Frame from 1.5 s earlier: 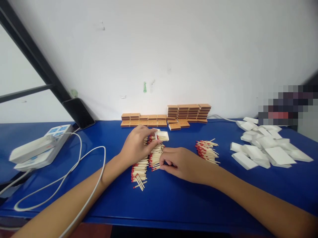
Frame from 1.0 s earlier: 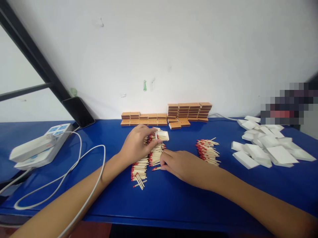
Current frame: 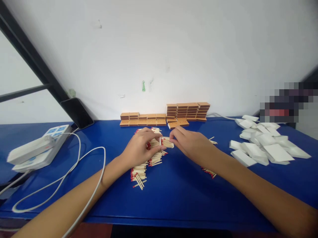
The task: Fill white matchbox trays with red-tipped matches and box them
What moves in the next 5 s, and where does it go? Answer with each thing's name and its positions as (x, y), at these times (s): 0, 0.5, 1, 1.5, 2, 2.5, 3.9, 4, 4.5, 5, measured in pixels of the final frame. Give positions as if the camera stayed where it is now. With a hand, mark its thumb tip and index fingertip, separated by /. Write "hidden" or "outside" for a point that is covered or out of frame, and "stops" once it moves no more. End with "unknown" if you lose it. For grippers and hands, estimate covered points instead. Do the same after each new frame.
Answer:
white matchbox tray: (167, 142) (168, 142) (168, 144) (162, 134) stops
left hand: (166, 148)/(164, 137) (167, 148)/(166, 138) (169, 150)/(167, 140) (161, 139)/(157, 132) (161, 139)/(158, 134) (161, 140)/(158, 132) stops
right hand: (170, 140)/(172, 141) (171, 139)/(172, 142) (170, 140)/(171, 142) (167, 152)/(169, 153) (168, 150)/(168, 153) (166, 151)/(166, 153) (169, 151)/(168, 154) (171, 152)/(170, 155) (179, 151)/(180, 154) (176, 151)/(178, 154)

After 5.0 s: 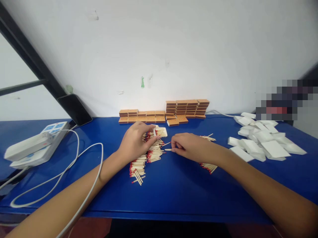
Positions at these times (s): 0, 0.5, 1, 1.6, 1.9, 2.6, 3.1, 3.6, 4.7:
white matchbox tray: (161, 132) (161, 133) (161, 133) (163, 135) (165, 137) (167, 138) (167, 138) (162, 131) (159, 128)
red-tipped match: (169, 150) (173, 151) (174, 148) (171, 135) (166, 134) (167, 137) (167, 137) hidden hidden
left hand: (160, 137)/(158, 128) (160, 138)/(158, 128) (160, 138)/(157, 127) (162, 141)/(158, 132) (164, 143)/(162, 133) (166, 145)/(164, 134) (166, 145)/(164, 134) (161, 136)/(159, 128) (158, 133)/(156, 126)
right hand: (174, 148)/(176, 151) (178, 146)/(170, 152) (177, 145)/(178, 149) (174, 134)/(177, 138) (171, 133)/(173, 137) (170, 136)/(172, 139) (170, 136)/(170, 137) (173, 137)/(173, 138) (160, 157)/(162, 159)

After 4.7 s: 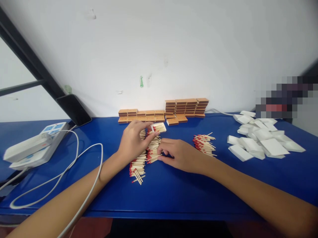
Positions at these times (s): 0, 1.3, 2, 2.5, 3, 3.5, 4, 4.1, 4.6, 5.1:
white matchbox tray: (159, 128) (158, 129) (159, 129) (159, 130) (161, 132) (164, 136) (164, 135) (164, 135) (166, 137) (166, 138)
red-tipped match: hidden hidden (159, 151) (160, 151) (165, 134) (165, 134) stops
left hand: (158, 132)/(155, 125) (157, 134)/(155, 126) (159, 135)/(155, 127) (159, 135)/(155, 127) (160, 138)/(158, 127) (163, 142)/(161, 131) (163, 142)/(161, 132) (163, 142)/(161, 132) (164, 144)/(163, 132) (164, 144)/(163, 134)
right hand: (160, 157)/(162, 159) (165, 146)/(167, 150) (165, 150)/(169, 154) (165, 150)/(169, 153) (170, 136)/(173, 139) (169, 136)/(172, 140) stops

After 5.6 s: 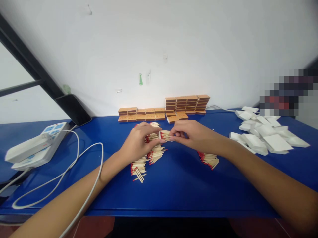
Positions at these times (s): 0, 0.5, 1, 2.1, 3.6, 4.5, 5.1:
white matchbox tray: (166, 136) (168, 136) (169, 138) (160, 127) (161, 128) (166, 133) (167, 132)
red-tipped match: hidden hidden hidden hidden (154, 161) (166, 132) (166, 130)
left hand: (164, 141)/(163, 131) (167, 142)/(165, 132) (167, 144)/(166, 134) (159, 132)/(156, 125) (160, 133)/(157, 127) (165, 140)/(163, 129) (166, 138)/(163, 129)
right hand: (170, 137)/(173, 140) (169, 136)/(172, 140) (169, 137)/(171, 138) (163, 158)/(163, 163) (161, 159)/(161, 164) (170, 132)/(171, 134) (170, 129)/(172, 132)

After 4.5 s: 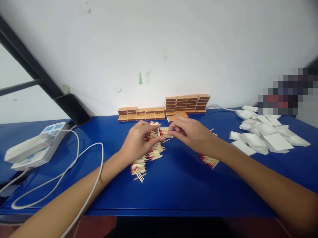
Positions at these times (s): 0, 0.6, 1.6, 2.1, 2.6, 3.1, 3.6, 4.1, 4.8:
white matchbox tray: (165, 132) (166, 132) (160, 124) (160, 125) (159, 125) (164, 130) (166, 133) (161, 126) (161, 126)
red-tipped match: hidden hidden hidden (156, 159) (161, 154) (167, 128) (167, 130) hidden hidden
left hand: (165, 139)/(162, 129) (165, 137)/(163, 128) (158, 128)/(155, 123) (159, 129)/(156, 124) (158, 129)/(156, 125) (162, 136)/(160, 126) (164, 139)/(162, 129) (160, 131)/(157, 124) (159, 131)/(156, 124)
right hand: (169, 131)/(171, 133) (169, 128)/(172, 131) (165, 149)/(167, 152) (165, 156)/(169, 161) (167, 150)/(172, 154) (174, 128)/(175, 131) (174, 130)/(176, 132) (169, 135)/(170, 138) (161, 157)/(164, 162)

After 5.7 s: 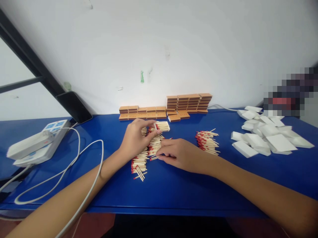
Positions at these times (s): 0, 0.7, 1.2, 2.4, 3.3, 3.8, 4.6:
white matchbox tray: (162, 126) (163, 127) (161, 127) (167, 133) (162, 126) (162, 126) (162, 129)
red-tipped match: (154, 158) (156, 160) (166, 127) (167, 131) hidden hidden hidden
red-tipped match: hidden hidden hidden hidden (154, 154) (157, 155) (168, 135)
left hand: (161, 131)/(158, 123) (161, 131)/(159, 124) (160, 134)/(157, 124) (165, 138)/(164, 130) (161, 130)/(158, 123) (160, 130)/(159, 122) (161, 134)/(159, 124)
right hand: (161, 157)/(160, 162) (161, 157)/(162, 160) (172, 127)/(173, 128) (172, 130)/(173, 133) (161, 154)/(161, 156) (163, 153)/(166, 157) (172, 135)/(177, 138)

